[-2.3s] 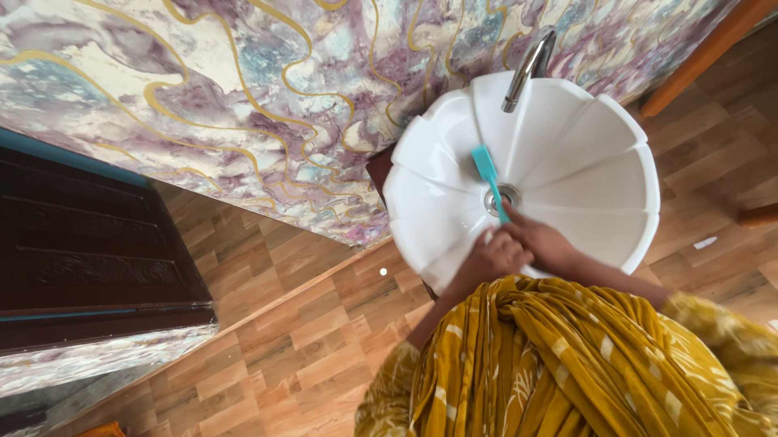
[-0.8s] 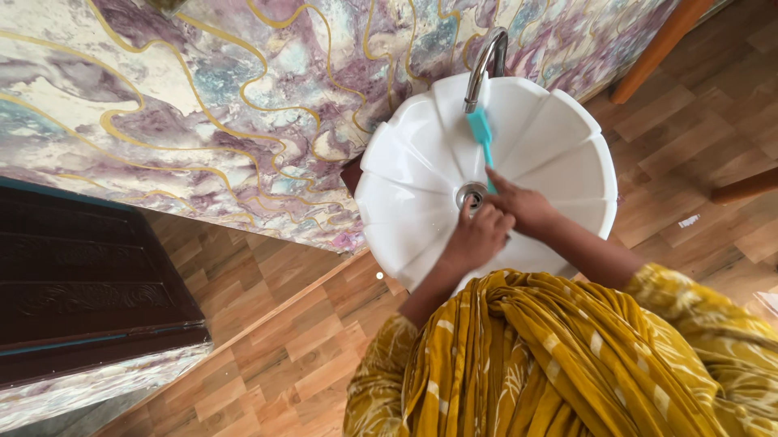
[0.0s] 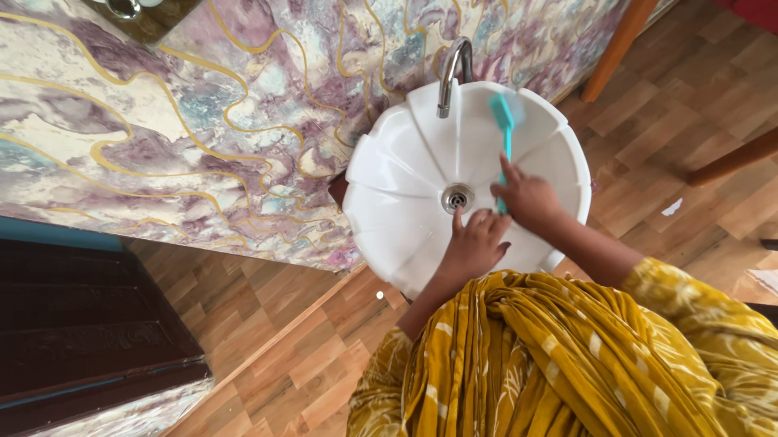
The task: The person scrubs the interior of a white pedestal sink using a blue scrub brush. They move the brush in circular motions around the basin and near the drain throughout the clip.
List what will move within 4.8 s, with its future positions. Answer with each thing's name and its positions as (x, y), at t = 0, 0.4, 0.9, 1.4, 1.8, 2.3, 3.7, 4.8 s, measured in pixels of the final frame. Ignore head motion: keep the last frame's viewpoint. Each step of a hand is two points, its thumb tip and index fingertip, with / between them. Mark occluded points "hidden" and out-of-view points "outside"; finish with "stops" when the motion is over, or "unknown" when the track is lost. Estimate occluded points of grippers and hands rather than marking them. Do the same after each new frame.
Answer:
turquoise scrub brush: (506, 148) (480, 196) (506, 164) (507, 160) (512, 161) (515, 170) (515, 189) (481, 216)
left hand: (506, 247)/(505, 222) (514, 257)/(508, 238) (517, 248)/(512, 222) (523, 252)/(519, 230) (515, 245)/(518, 231) (496, 257)/(498, 241) (472, 257)/(484, 244) (469, 286)/(482, 273)
right hand: (505, 201)/(496, 191) (493, 234)/(482, 222) (509, 218)/(499, 206) (511, 215)/(505, 206) (510, 219)/(507, 212) (500, 229)/(496, 219) (488, 235)/(486, 223) (475, 263)/(470, 247)

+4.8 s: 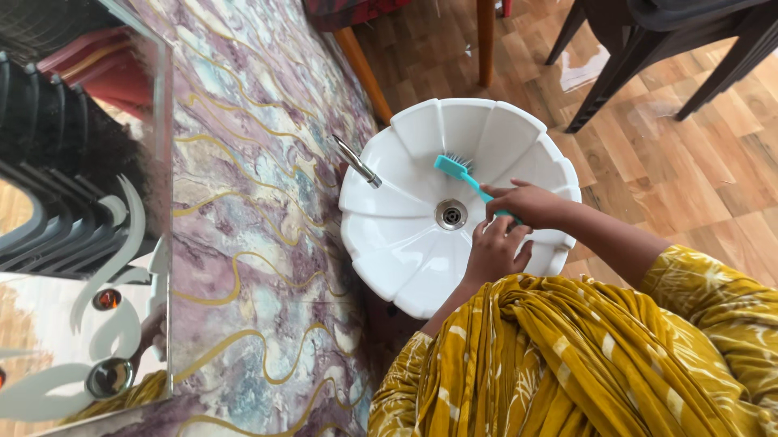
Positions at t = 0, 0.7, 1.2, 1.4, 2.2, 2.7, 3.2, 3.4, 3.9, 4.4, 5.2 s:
turquoise scrub brush: (477, 187) (509, 164) (491, 202) (522, 157) (494, 186) (499, 172) (517, 177) (511, 194) (549, 168) (502, 197) (486, 207)
left hand: (530, 246)/(529, 227) (530, 267)/(532, 248) (532, 267)/(534, 252) (530, 267)/(533, 249) (526, 267)/(532, 247) (526, 270)/(533, 249) (527, 263)/(530, 248) (529, 260)/(533, 248) (549, 259)/(549, 243) (551, 250)/(549, 230) (526, 252)/(526, 242)
right hand: (508, 227)/(493, 218) (514, 229)/(509, 216) (513, 240)/(507, 233) (520, 228)/(516, 214) (507, 229)/(497, 219) (508, 221)/(500, 210) (518, 232)/(509, 221) (523, 237)/(513, 225) (541, 238)/(534, 222) (528, 235)/(517, 223) (506, 242)/(492, 224)

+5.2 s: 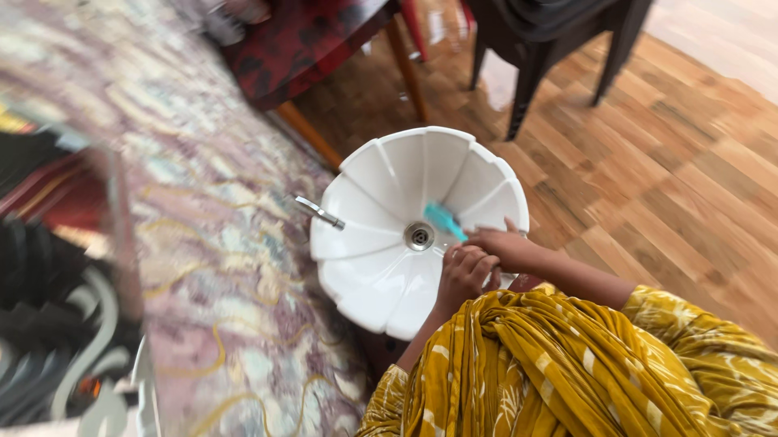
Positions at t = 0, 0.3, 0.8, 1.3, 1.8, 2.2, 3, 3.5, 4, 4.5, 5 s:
turquoise scrub brush: (457, 233) (442, 237) (464, 205) (455, 215) (443, 239) (467, 216) (491, 211) (462, 270) (461, 257) (475, 283) (476, 281)
left hand: (496, 269)/(493, 259) (490, 275)/(488, 272) (484, 273)/(482, 262) (487, 269)/(481, 251) (485, 272)/(482, 264) (485, 280)/(484, 270) (497, 297)/(497, 283) (510, 314)/(514, 296) (517, 296)/(511, 276) (485, 288)/(471, 269) (484, 281)/(475, 278)
right hand: (481, 262)/(466, 248) (471, 268)/(458, 258) (476, 251)/(465, 243) (474, 251)/(458, 240) (471, 265)/(458, 259) (477, 259)/(468, 249) (498, 267)/(484, 254) (491, 284)/(470, 277) (485, 276)/(470, 273) (475, 285)/(460, 268) (474, 281)/(473, 272)

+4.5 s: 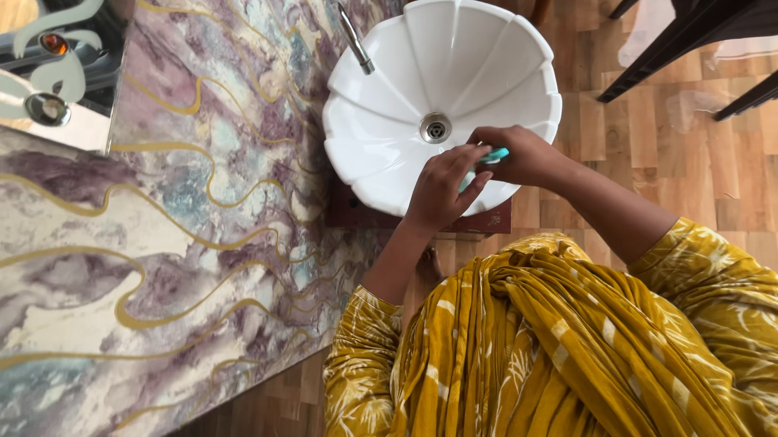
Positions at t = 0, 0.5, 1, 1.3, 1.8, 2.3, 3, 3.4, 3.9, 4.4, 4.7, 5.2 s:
turquoise scrub brush: (479, 168) (481, 166) (499, 156) (511, 161) (489, 157) (433, 129) (446, 134) (465, 122) (506, 112) (501, 103) (499, 133) (496, 105)
left hand: (486, 175)/(482, 150) (488, 165)/(481, 159) (505, 153)/(497, 147) (504, 157)/(501, 144) (486, 154)/(484, 135) (448, 134)/(438, 121) (449, 129)/(442, 117) (472, 118)/(466, 103) (516, 101)/(505, 94) (547, 118)/(534, 100) (554, 116)/(548, 105) (540, 121)/(530, 106)
right hand: (478, 172)/(472, 149) (480, 168)/(484, 159) (495, 165)/(497, 153) (513, 172)/(506, 160) (494, 171)/(479, 147) (435, 148)/(429, 133) (455, 147)/(447, 133) (463, 138)/(458, 121) (512, 127)/(498, 114) (535, 122)/(505, 110) (552, 131)/(519, 130) (520, 99)/(496, 113)

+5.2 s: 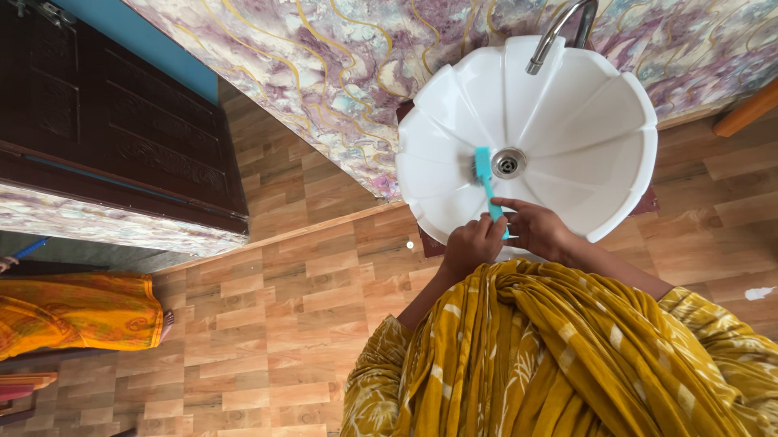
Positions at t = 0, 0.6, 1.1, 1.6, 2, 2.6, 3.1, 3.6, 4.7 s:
turquoise scrub brush: (490, 193) (500, 182) (454, 198) (479, 183) (491, 189) (484, 207) (513, 200) (508, 190) (483, 167)
left hand: (498, 233)/(501, 216) (513, 244)/(523, 228) (530, 237)/(527, 209) (536, 242)/(531, 210) (532, 245)/(535, 214) (535, 250)/(543, 222) (535, 267)/(546, 233) (532, 256)/(544, 225) (528, 219)/(527, 188)
right hand: (511, 209)/(493, 201) (510, 195)/(504, 187) (487, 217)/(475, 199) (486, 222)/(473, 204) (517, 249)/(499, 223) (527, 249)/(522, 230) (533, 253)/(535, 240) (524, 232)/(524, 202) (512, 197)/(497, 175)

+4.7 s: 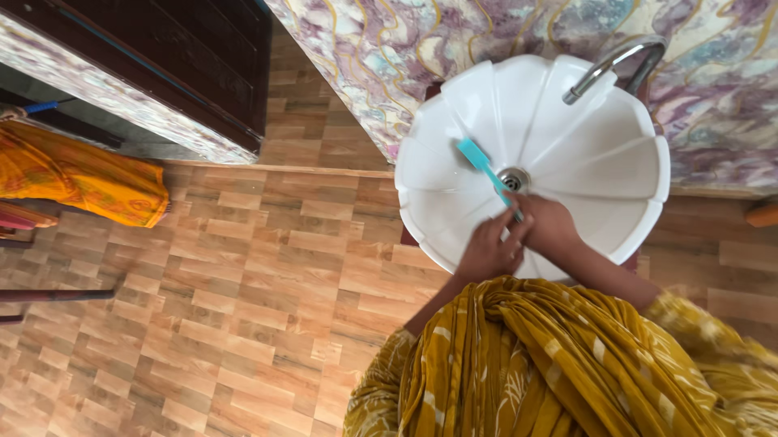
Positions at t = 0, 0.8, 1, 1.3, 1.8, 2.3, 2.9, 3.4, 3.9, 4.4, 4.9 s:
turquoise scrub brush: (494, 178) (495, 184) (466, 203) (484, 211) (513, 181) (486, 198) (462, 201) (478, 181) (509, 170) (515, 178) (512, 186)
left hand: (520, 245)/(529, 215) (529, 263)/(542, 231) (536, 262)/(548, 232) (548, 267)/(566, 238) (554, 260)/(561, 227) (550, 258)/(561, 224) (520, 242)/(545, 213) (521, 244)/(544, 215) (516, 234)/(528, 209) (515, 237)/(526, 225) (515, 243)/(524, 224)
right hand: (512, 217)/(505, 191) (521, 234)/(515, 197) (510, 233)/(502, 209) (519, 237)/(511, 219) (533, 223)/(534, 206) (530, 234)/(522, 209) (510, 231)/(497, 207) (511, 233)/(502, 211) (516, 225)/(515, 189) (524, 224)/(521, 202) (518, 226)/(516, 197)

